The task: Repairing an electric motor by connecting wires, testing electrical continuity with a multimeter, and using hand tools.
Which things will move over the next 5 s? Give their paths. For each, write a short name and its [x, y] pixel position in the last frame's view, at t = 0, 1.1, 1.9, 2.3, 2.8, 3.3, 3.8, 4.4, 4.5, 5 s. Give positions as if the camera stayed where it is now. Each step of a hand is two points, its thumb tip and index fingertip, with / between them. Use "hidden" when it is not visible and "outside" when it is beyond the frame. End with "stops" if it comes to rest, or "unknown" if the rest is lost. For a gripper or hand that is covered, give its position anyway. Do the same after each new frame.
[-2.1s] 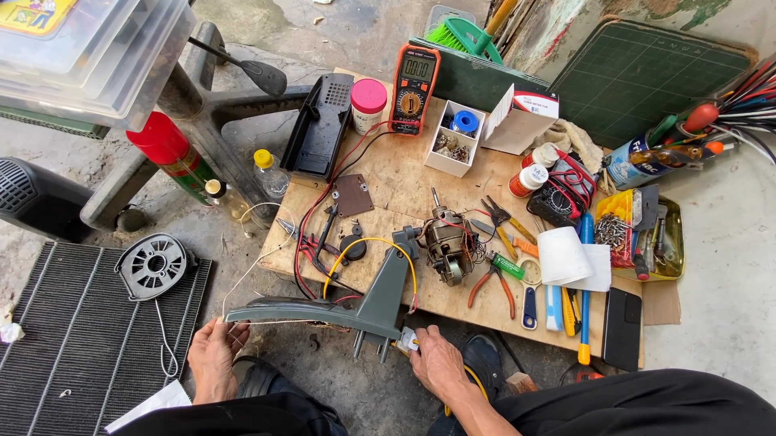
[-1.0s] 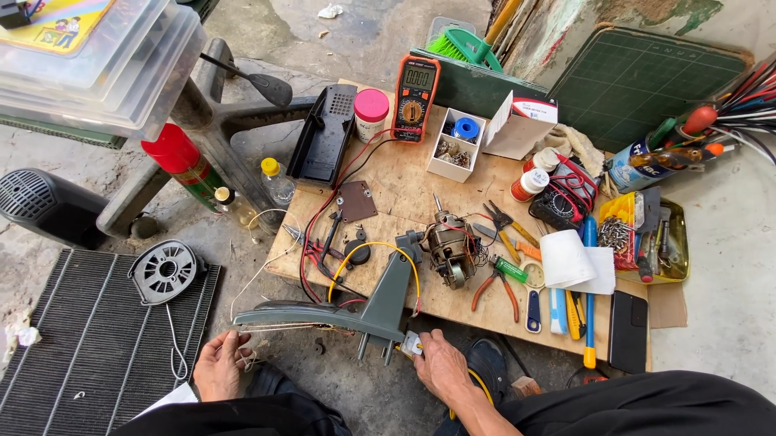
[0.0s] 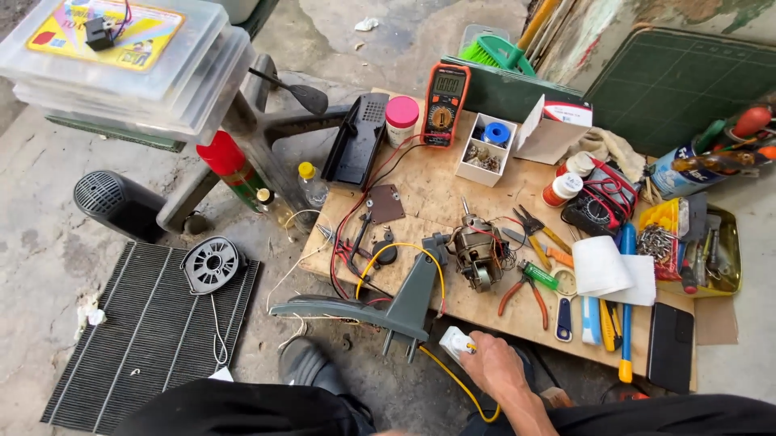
white power strip with yellow cable: [456, 344] [451, 366] [458, 376] [449, 373] [462, 366] stops
white plug on yellow cord: [462, 345] [441, 396] [406, 394] stops
toilet paper roll: [603, 266] [603, 266] [603, 266] [603, 266] [603, 266] [603, 266] [603, 266] [612, 270] [608, 271] [621, 228]
right hand: [466, 356]/[473, 353] [452, 409]/[462, 400] [760, 365]/[746, 336] [715, 325]/[684, 311] [512, 312]/[506, 312] [533, 341]/[543, 324] [524, 372]/[527, 346] [622, 288]/[643, 284] [622, 275]/[649, 274] [668, 251]/[646, 237]

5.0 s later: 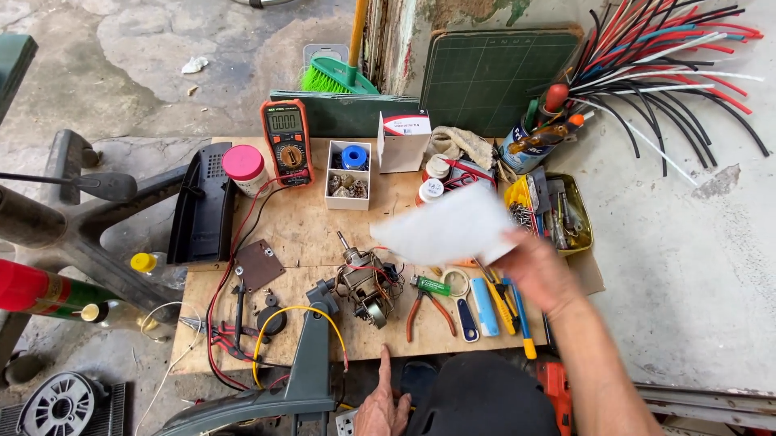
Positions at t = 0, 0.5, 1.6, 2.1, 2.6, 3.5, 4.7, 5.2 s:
toilet paper roll: [470, 226] [574, 211] [574, 219] stops
left hand: [403, 401]/[379, 351] [405, 397]/[387, 356] [383, 336]/[368, 333] [390, 314]/[381, 304] [376, 299]/[383, 308] [360, 289]/[356, 293] [391, 306]/[391, 307] [379, 300]/[358, 280]
right hand: [509, 239]/[494, 227] [586, 207]/[585, 215] unknown

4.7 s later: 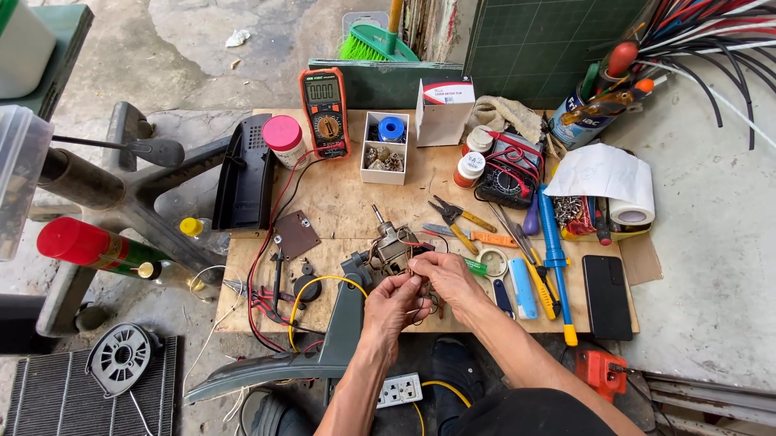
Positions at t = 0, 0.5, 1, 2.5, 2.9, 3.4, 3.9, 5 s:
left hand: [415, 278]/[416, 280] [403, 272]/[382, 251] [414, 259]/[416, 263] [419, 265]/[414, 265] [404, 241]/[401, 248] [421, 253]/[414, 259] [419, 252]/[415, 254] [404, 236]/[400, 241]
right hand: [415, 265]/[407, 270] [417, 267]/[416, 262] [421, 275]/[416, 282] [425, 276]/[425, 274] [425, 284]/[426, 289] [423, 276]/[434, 289] [425, 279]/[434, 286] [429, 286]/[441, 300]

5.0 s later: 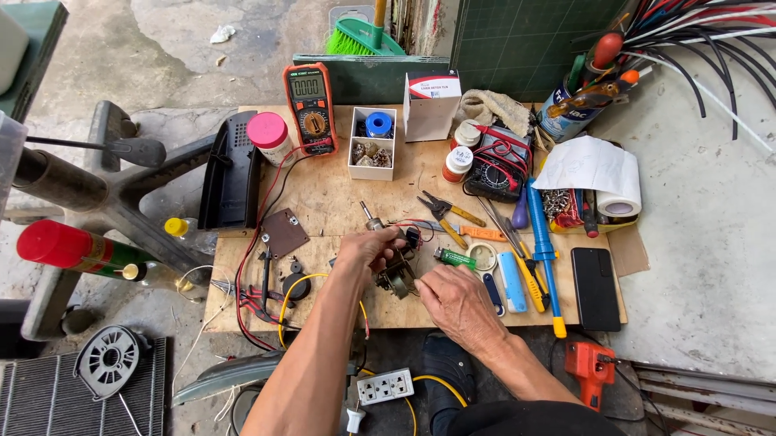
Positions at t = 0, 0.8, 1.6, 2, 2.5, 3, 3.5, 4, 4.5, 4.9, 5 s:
thin dark wire piece: [410, 277] [423, 289] [416, 290] [419, 296] [410, 278] [410, 279] [410, 283] [413, 284] [419, 298] [446, 320] [451, 319]
left hand: [395, 230]/[392, 236] [394, 242]/[393, 244] [398, 277]/[400, 269] [397, 276]/[399, 264] [397, 274]/[401, 265] [398, 274]/[403, 272] [398, 272]/[404, 273] [408, 278]/[412, 276] [393, 288]/[398, 284] [429, 352]/[430, 347] [450, 364]/[450, 359]
right hand: [419, 281]/[431, 295] [433, 270]/[430, 276] [428, 275]/[427, 278] [421, 286]/[422, 290] [409, 260]/[406, 261] [415, 264]/[409, 268] [418, 265]/[419, 265] [419, 266]/[421, 265] [436, 274]/[426, 287] [456, 314]/[449, 306] [459, 312]/[449, 303]

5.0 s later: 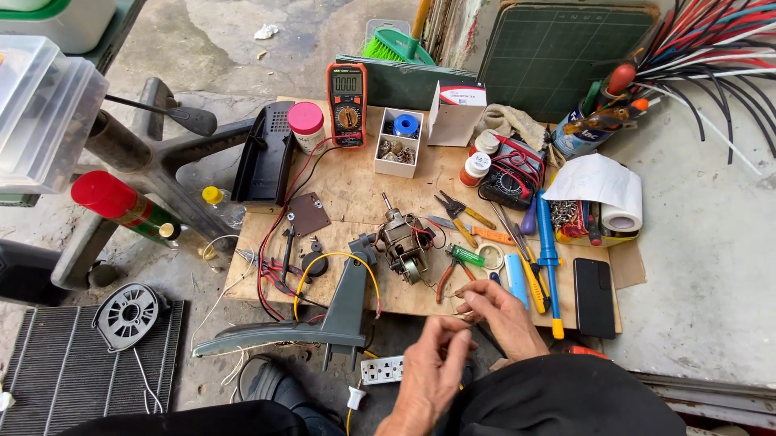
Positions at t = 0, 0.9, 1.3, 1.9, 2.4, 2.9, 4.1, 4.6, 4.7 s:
thin dark wire piece: [463, 305] [485, 292] [548, 297] [470, 255] [470, 256] [483, 257] [459, 250] [457, 262] [458, 261]
left hand: [465, 339]/[465, 335] [439, 288]/[456, 295] [500, 288]/[515, 281] [482, 289]/[467, 248] [465, 295]/[476, 286] [472, 270]/[487, 260] [444, 260]/[459, 258] [446, 259]/[458, 261] [450, 263]/[460, 263]
right hand: [472, 299]/[463, 291] [541, 299]/[517, 294] [562, 308]/[542, 300] [477, 254]/[471, 263] [484, 227]/[479, 226] [494, 251]/[489, 250] [464, 232]/[466, 243] [456, 248]/[455, 259] [459, 252]/[459, 260]

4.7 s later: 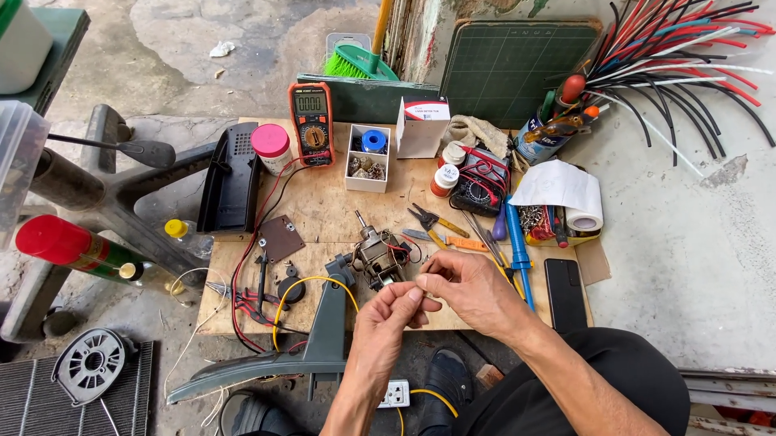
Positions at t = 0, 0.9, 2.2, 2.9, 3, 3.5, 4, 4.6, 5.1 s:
thin dark wire piece: [423, 291] [426, 280] [472, 260] [481, 276] [479, 270] [476, 270] [471, 273] [352, 229] [336, 208]
left hand: [415, 294]/[426, 292] [417, 302]/[426, 295] [448, 291]/[452, 288] [462, 312]/[462, 305] [470, 304]/[470, 291] [462, 292]/[470, 286] [453, 291]/[463, 290] [374, 258]/[383, 255] [361, 219]/[364, 218]
right hand: [423, 282]/[424, 290] [429, 266]/[438, 282] [501, 241]/[508, 248] [495, 245]/[501, 253] [491, 246]/[497, 254] [492, 247]/[495, 253] [488, 248]/[490, 254] [435, 258]/[442, 273] [434, 294]/[446, 288]

